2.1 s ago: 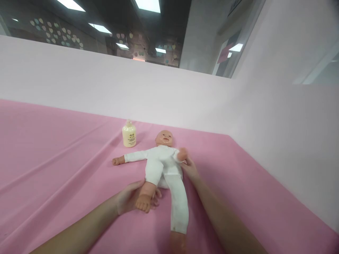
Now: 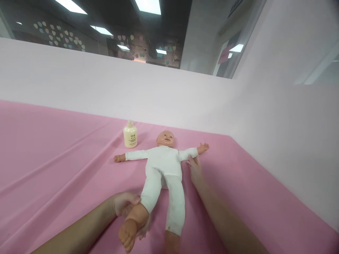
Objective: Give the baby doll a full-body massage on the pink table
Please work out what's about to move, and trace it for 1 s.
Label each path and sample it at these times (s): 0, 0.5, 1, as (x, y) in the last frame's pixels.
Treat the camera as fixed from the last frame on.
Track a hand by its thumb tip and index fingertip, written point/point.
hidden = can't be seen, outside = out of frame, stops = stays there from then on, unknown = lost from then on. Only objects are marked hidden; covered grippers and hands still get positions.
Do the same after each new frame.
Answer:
left hand: (137, 195)/(136, 220) (137, 164)/(137, 184) (140, 186)/(136, 213)
right hand: (190, 156)/(191, 151) (180, 164)/(177, 159) (192, 156)/(195, 151)

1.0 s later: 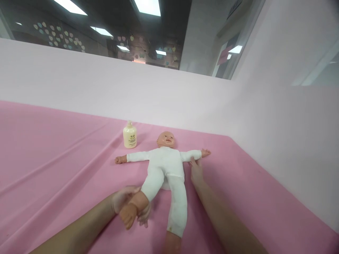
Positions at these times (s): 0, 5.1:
right hand: (191, 157)/(194, 151) (203, 154)/(205, 151)

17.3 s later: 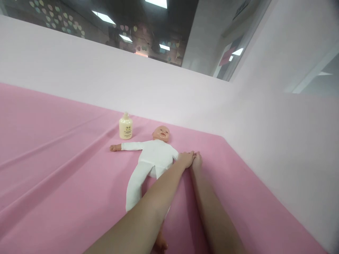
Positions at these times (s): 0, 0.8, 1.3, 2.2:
left hand: (196, 156)/(194, 155) (129, 153)/(119, 143) (122, 143)/(122, 137) (110, 137)/(113, 136)
right hand: (199, 151)/(195, 154) (191, 152)/(201, 145) (124, 151)/(122, 129) (113, 140)/(117, 142)

